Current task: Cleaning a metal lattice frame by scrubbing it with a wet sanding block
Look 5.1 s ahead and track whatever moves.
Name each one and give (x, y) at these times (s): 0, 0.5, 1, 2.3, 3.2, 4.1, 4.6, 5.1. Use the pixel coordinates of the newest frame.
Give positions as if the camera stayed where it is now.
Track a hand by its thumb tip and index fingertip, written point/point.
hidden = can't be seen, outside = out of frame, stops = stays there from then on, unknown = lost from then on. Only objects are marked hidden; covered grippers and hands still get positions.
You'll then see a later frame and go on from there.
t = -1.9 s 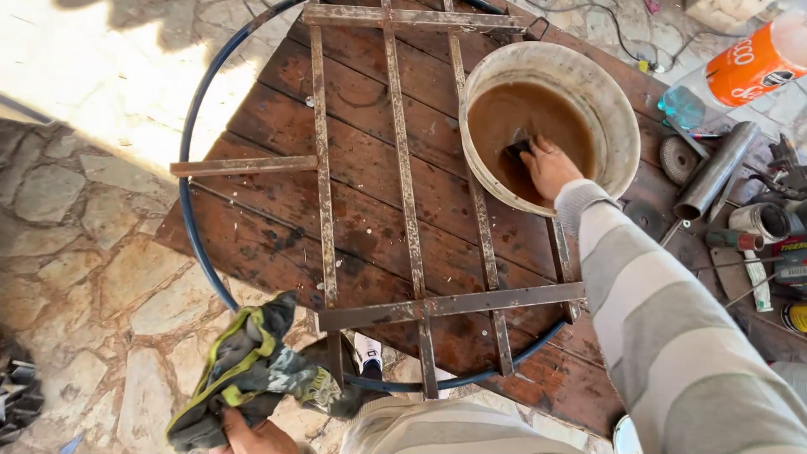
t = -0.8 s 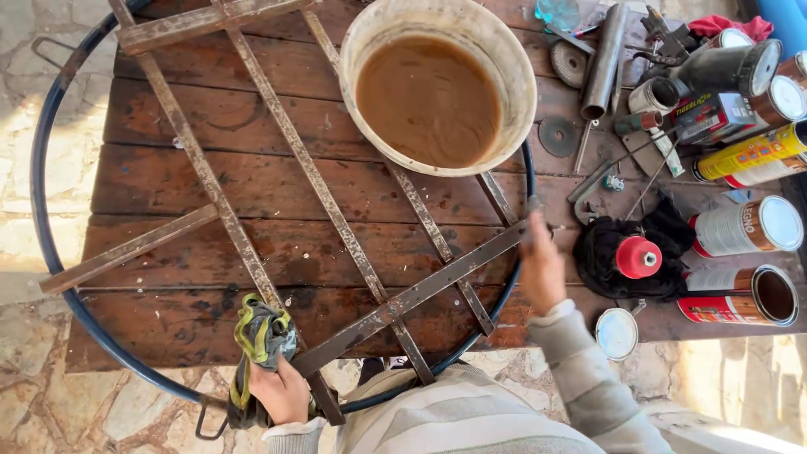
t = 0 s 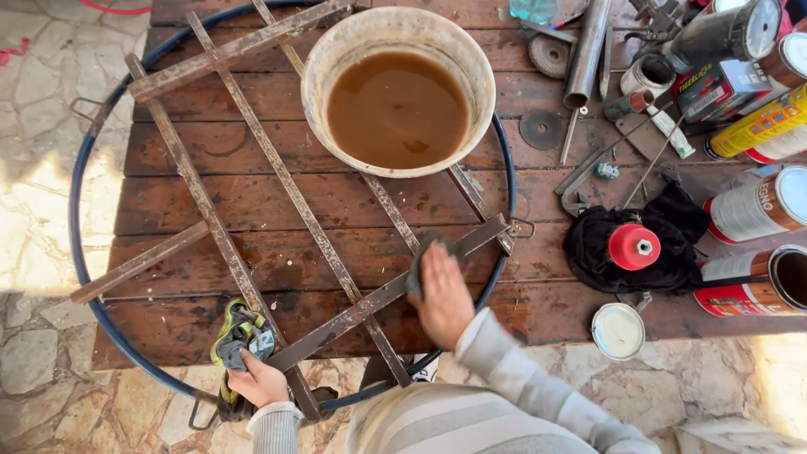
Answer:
dark sanding block: (432, 262) (499, 229) (423, 269) (422, 264) (404, 290) (320, 336) (338, 319) (280, 352)
grey rag with yellow-green trim: (242, 347) (244, 345) (244, 346) (243, 348) (189, 357) stops
left hand: (238, 348)/(235, 339) (240, 351)/(232, 342) (238, 349)/(237, 343) (239, 349)/(245, 348) (198, 363)/(188, 369) stops
right hand: (412, 291)/(425, 254) (471, 247)/(494, 219) (402, 301)/(415, 261) (402, 290)/(418, 255) (375, 315)/(396, 281) (303, 370)/(308, 331) (318, 346)/(325, 312) (275, 391)/(269, 352)

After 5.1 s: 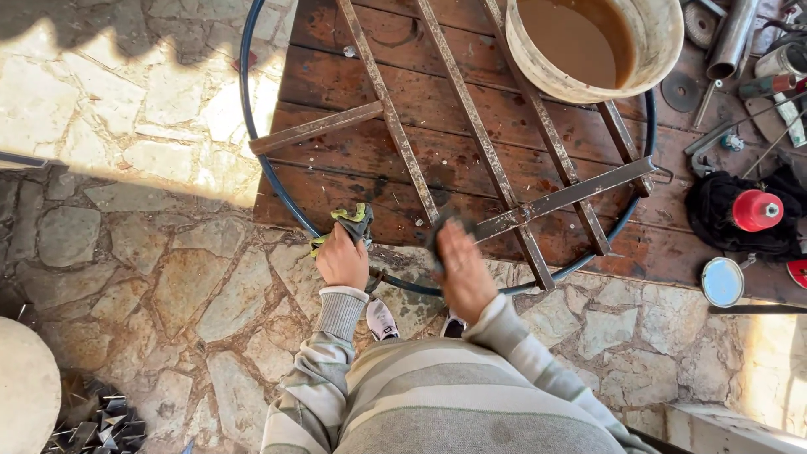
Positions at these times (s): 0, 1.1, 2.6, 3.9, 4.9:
dark sanding block: (446, 233) (489, 225) (579, 192) (592, 191) (587, 186)
right hand: (430, 269)/(440, 230) (468, 258)/(483, 218) (548, 218)/(574, 185) (561, 213)/(592, 182) (566, 208)/(588, 178)

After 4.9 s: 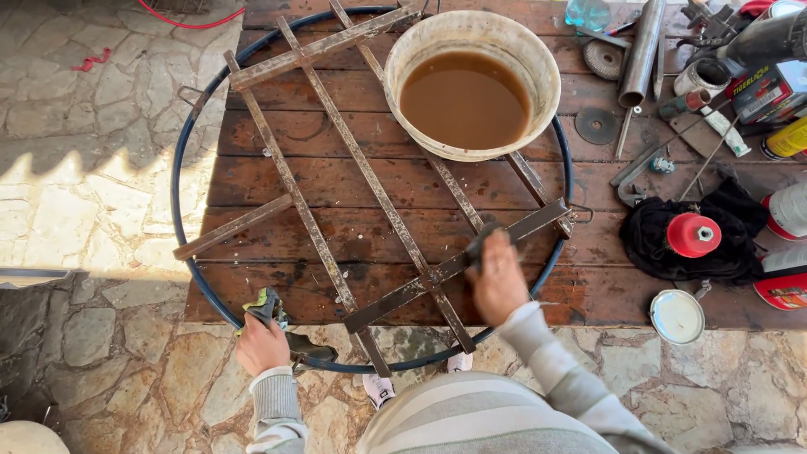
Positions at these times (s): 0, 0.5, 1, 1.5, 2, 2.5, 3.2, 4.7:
dark sanding block: (487, 243) (515, 216) (521, 229) (533, 206) (527, 230) (553, 213) (543, 219) (556, 216)
right hand: (471, 268)/(486, 236) (499, 230)/(518, 207) (499, 243)/(525, 221) (510, 214)/(538, 196) (518, 227)/(547, 230) (549, 205)/(572, 216) (535, 217)/(556, 222) (556, 208)/(549, 228)

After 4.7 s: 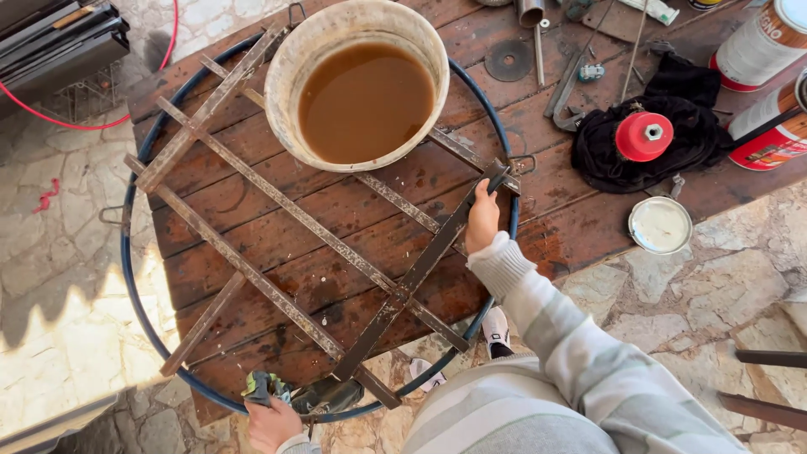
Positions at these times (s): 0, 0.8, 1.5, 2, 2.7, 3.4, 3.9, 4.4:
dark sanding block: (493, 183) (494, 177) (473, 197) (500, 169) (483, 195) (474, 201) (474, 195) (498, 160)
right hand: (486, 178)/(495, 194) (485, 178)/(497, 191) (460, 201)/(492, 190) (487, 172)/(516, 166) (474, 197)/(491, 203) (463, 202)/(483, 208) (462, 201)/(486, 198) (488, 164)/(514, 156)

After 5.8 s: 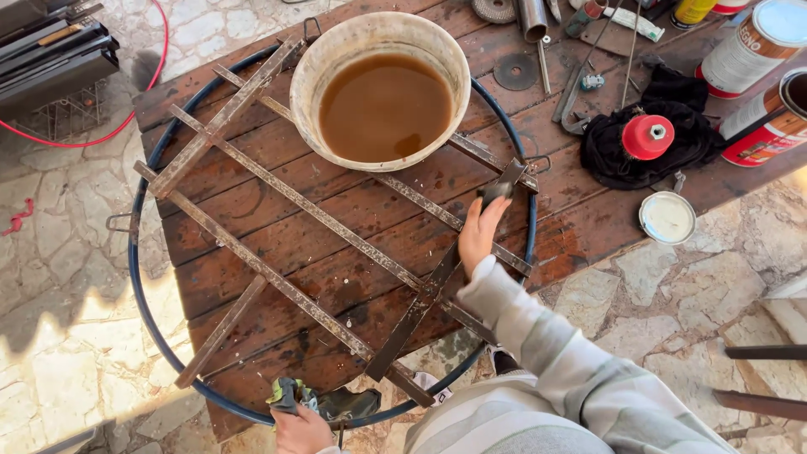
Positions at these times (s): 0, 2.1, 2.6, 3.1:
dark sanding block: (496, 195) (355, 127) stops
grey rag with yellow-green trim: (296, 397) hidden (453, 386) (472, 312)
right hand: (478, 200)/(504, 196) (505, 168)/(472, 170) (422, 296)/(414, 320) (528, 205)/(550, 185)

